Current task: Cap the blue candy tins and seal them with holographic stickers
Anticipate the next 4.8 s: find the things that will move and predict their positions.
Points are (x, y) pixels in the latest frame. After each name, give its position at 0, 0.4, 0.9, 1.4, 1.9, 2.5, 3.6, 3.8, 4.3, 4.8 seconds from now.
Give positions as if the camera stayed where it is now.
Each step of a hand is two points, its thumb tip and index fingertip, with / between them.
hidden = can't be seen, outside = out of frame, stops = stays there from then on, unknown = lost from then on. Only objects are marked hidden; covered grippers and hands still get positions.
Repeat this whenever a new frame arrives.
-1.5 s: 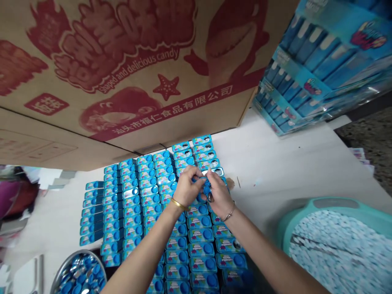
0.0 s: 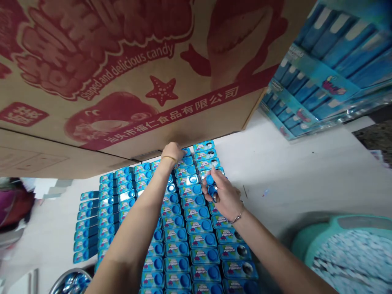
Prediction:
handful of blue caps: (212, 188) (210, 192) (225, 185) (235, 180) (234, 187) (238, 180) (241, 196) (245, 201) (250, 204) (251, 214)
left hand: (185, 153)/(181, 154) (187, 149)/(180, 150) (208, 159)/(207, 159) (209, 146)/(202, 147) (228, 172)/(228, 172) (210, 153)/(201, 150) (214, 162)/(206, 161) (224, 172)/(222, 170) (217, 169)/(213, 169) (233, 188)/(230, 184)
right hand: (212, 166)/(209, 176) (212, 169)/(206, 179) (229, 162)/(221, 171) (239, 161)/(227, 167) (235, 161)/(226, 175) (242, 163)/(231, 172) (244, 178)/(229, 178) (247, 183)/(233, 176) (252, 187)/(239, 182) (251, 192)/(241, 191)

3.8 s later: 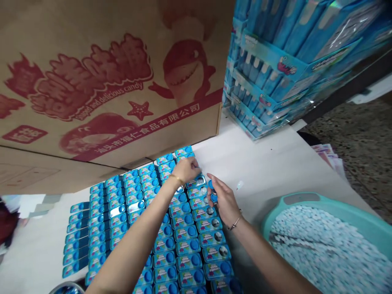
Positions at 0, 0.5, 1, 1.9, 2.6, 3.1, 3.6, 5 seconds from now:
handful of blue caps: (213, 193) (216, 195) (217, 202) (222, 211) (229, 222) (234, 238) (239, 257) hidden
left hand: (200, 172)/(198, 171) (196, 171)/(193, 171) (207, 185)/(205, 182) (206, 183)/(201, 183) (207, 188)/(198, 187) (231, 247)/(228, 241) (225, 239)/(230, 237) (217, 226)/(221, 223)
right hand: (211, 177)/(205, 174) (216, 180)/(210, 178) (214, 184)/(211, 186) (223, 194)/(213, 191) (228, 203)/(222, 199) (227, 213)/(213, 208) (231, 214)/(212, 220) (257, 226)/(234, 221)

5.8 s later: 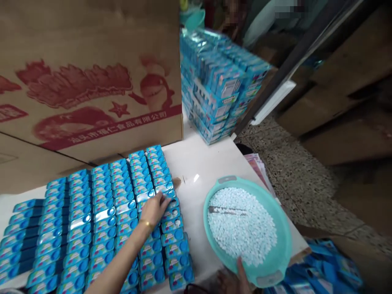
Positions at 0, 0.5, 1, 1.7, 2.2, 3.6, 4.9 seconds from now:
handful of blue caps: hidden hidden hidden hidden hidden outside (202, 248)
teal basin of white candies: (247, 229) (225, 185) (223, 168) stops
left hand: (169, 198)/(165, 203) (149, 247)/(142, 255) outside outside outside (167, 229)/(167, 229) (180, 213)/(175, 213)
right hand: (235, 254)/(222, 265) (227, 213)/(232, 211) (182, 272)/(188, 279) outside unknown

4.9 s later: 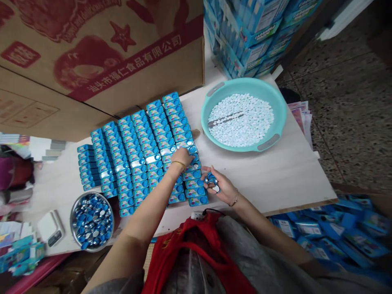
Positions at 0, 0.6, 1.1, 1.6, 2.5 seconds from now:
handful of blue caps: (212, 181) (208, 186) (218, 182) (212, 204) hidden
metal bowl of blue caps: (92, 220) (92, 220) (92, 220) (92, 220) (112, 232)
left hand: (193, 157)/(189, 157) (202, 174)/(202, 175) (197, 165)/(190, 165) (191, 187)/(186, 190) (121, 248)/(123, 245)
right hand: (210, 166)/(203, 169) (207, 168)/(202, 176) (217, 167)/(210, 172) (206, 190)/(204, 192) unknown

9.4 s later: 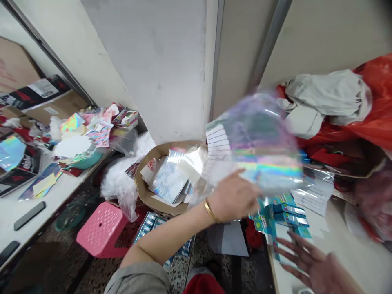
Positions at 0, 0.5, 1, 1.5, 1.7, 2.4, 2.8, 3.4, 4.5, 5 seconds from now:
holographic sticker sheet with white strips: (251, 147) (281, 227) outside hidden hidden hidden hidden hidden hidden hidden
clear plastic film: (205, 180) (233, 217) (298, 253) (349, 266) (363, 245) outside outside hidden hidden hidden
left hand: (255, 198)/(258, 199) (248, 261)/(257, 244) (261, 249)/(253, 235) (309, 253)/(295, 246) (325, 245)/(308, 235) outside/(377, 209) unknown
right hand: (322, 248)/(288, 239) (303, 252)/(298, 247) outside unknown

